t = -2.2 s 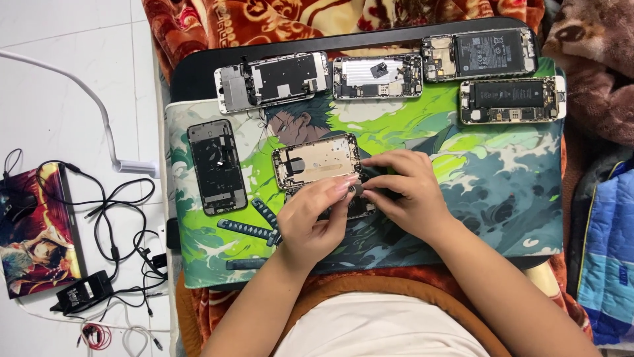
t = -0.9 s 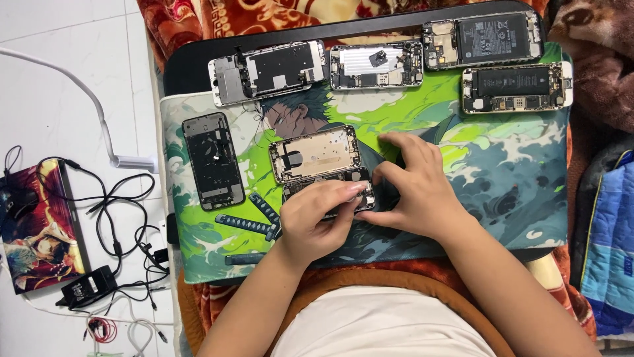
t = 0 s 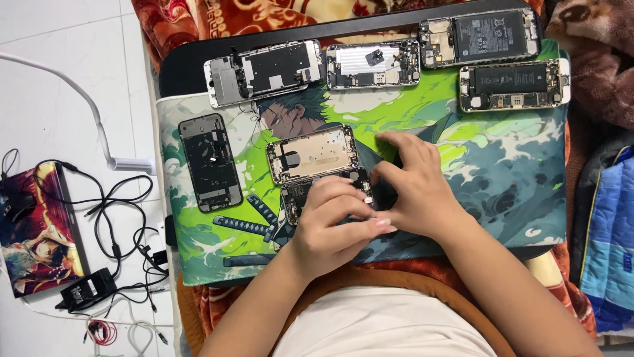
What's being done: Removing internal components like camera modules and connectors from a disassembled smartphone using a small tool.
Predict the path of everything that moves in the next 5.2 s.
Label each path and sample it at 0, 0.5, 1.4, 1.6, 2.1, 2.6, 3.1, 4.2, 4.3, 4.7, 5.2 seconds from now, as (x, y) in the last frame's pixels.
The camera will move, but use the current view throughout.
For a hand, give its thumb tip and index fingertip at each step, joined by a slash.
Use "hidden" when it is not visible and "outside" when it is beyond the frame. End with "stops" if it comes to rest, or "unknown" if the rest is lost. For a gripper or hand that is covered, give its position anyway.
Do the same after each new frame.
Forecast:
small gray precision screwdriver: hidden hidden (293, 155) (295, 155) (299, 159) (322, 166) stops
left hand: (382, 216)/(389, 221) (381, 213)/(381, 219) (290, 150)/(281, 140) (294, 151)/(285, 140) (296, 157)/(282, 148) (305, 155)/(290, 143) stops
right hand: (352, 216)/(379, 181) (353, 223)/(378, 180) (356, 212)/(374, 183) (355, 211)/(374, 183) (358, 202)/(372, 176) (358, 180)/(357, 180) stops

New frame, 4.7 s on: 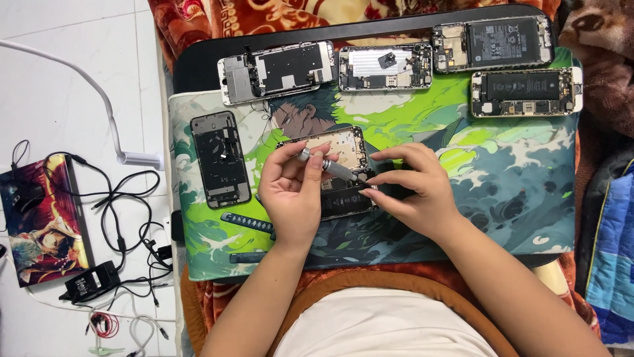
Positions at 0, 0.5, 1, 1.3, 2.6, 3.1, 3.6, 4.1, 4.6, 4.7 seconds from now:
small gray precision screwdriver: (332, 167) (332, 167) (332, 167) (333, 168) hidden hidden hidden hidden (322, 151) (322, 151)
left hand: (317, 157)/(303, 144) (318, 157)/(303, 146) (317, 157)/(303, 145) (318, 158)/(305, 146) (366, 181)/(369, 177) (377, 189)/(390, 185) (372, 184)/(382, 182) (375, 191)/(392, 187) (324, 158)/(314, 132) (323, 154)/(312, 130)
right hand: (367, 183)/(370, 181) (369, 183)/(370, 183) (369, 183)/(370, 183) (369, 185)/(368, 184) (366, 212)/(385, 186) (366, 208)/(384, 180) (368, 209)/(385, 183) (366, 209)/(384, 182) (364, 213)/(383, 187) (364, 213)/(383, 188)

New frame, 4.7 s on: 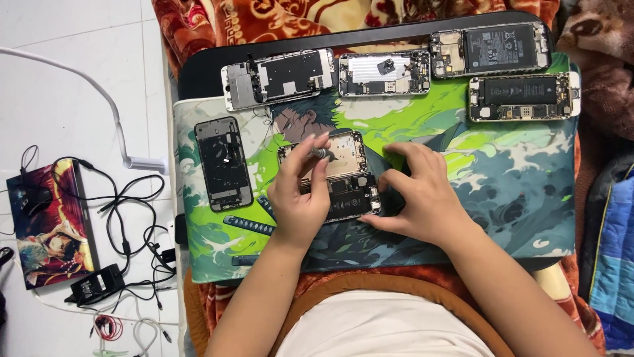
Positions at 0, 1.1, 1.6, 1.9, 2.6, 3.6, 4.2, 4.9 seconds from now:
small gray precision screwdriver: (323, 155) (329, 161) (332, 161) (337, 163) (335, 164) hidden hidden hidden
left hand: (324, 158)/(313, 135) (332, 165)/(307, 141) (338, 167)/(316, 142) (341, 170)/(322, 146) (339, 170)/(320, 145) (366, 215)/(371, 201) (387, 222)/(393, 222) (395, 230)/(390, 231)
right hand: (364, 216)/(383, 192) (364, 179)/(368, 171) (362, 174)/(361, 171) (363, 173)/(362, 171) (365, 175)/(364, 173) (366, 215)/(388, 187) (367, 214)/(389, 189) (359, 225)/(390, 189)

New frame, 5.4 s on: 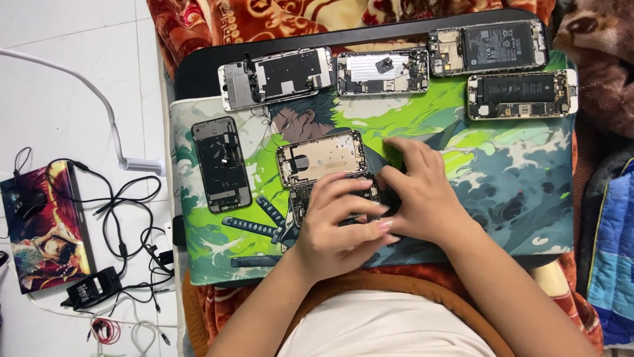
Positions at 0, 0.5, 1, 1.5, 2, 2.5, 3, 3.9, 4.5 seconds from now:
small gray precision screwdriver: hidden hidden hidden (297, 159) (318, 158) (302, 143) (302, 142) (296, 155) (314, 157)
left hand: (393, 230)/(393, 227) (372, 217)/(385, 225) (375, 222)/(384, 228) (290, 159)/(276, 142) (319, 156)/(317, 142) (291, 142)/(277, 127) (289, 138)/(274, 123) (273, 151)/(259, 139) (289, 146)/(277, 134)
right hand: (358, 222)/(386, 186) (367, 209)/(383, 189) (362, 221)/(386, 187) (359, 217)/(382, 187) (360, 216)/(383, 186) (362, 202)/(382, 178) (371, 190)/(382, 172) (357, 331)/(370, 306) (354, 175)/(351, 171)

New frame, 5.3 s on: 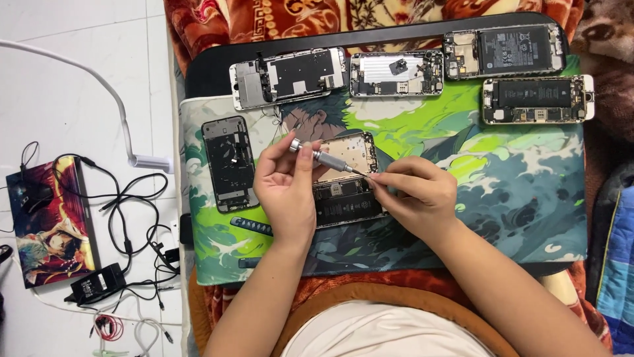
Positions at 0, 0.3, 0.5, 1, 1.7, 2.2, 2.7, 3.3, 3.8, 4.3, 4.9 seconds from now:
small gray precision screwdriver: (331, 161) (332, 162) (331, 161) (335, 163) (338, 166) (335, 165) (331, 166) (326, 173) (331, 173) (335, 175) (336, 175)
left hand: (307, 147)/(292, 134) (309, 149)/(295, 134) (308, 148)/(295, 135) (315, 151)/(300, 136) (322, 160)/(305, 144) (317, 157)/(301, 140) (311, 156)/(295, 141) (323, 166)/(315, 155) (325, 164)/(322, 152) (333, 168)/(334, 158) (333, 167)/(333, 157)
right hand: (377, 175)/(373, 175) (373, 177)/(370, 171) (375, 176)/(371, 173) (376, 176)/(373, 174) (375, 177)/(372, 174) (377, 176)/(372, 173) (370, 183)/(372, 172) (373, 221)/(389, 174) stops

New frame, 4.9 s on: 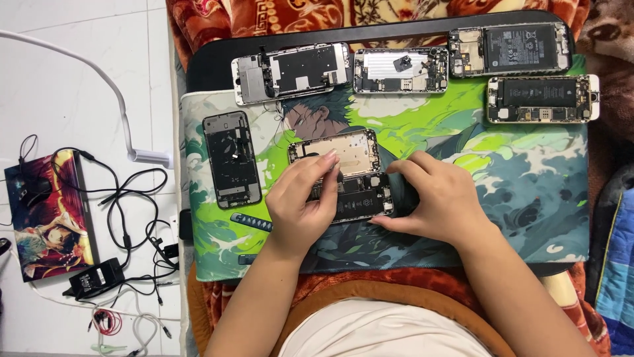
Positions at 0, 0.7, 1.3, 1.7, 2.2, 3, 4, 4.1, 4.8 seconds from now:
left hand: (335, 164)/(336, 154) (342, 172)/(347, 164) (343, 176)/(351, 166) (344, 179)/(352, 170) (344, 180)/(354, 171) (349, 192)/(359, 194) (346, 185)/(348, 191) (346, 186)/(353, 191) (357, 180)/(354, 184)

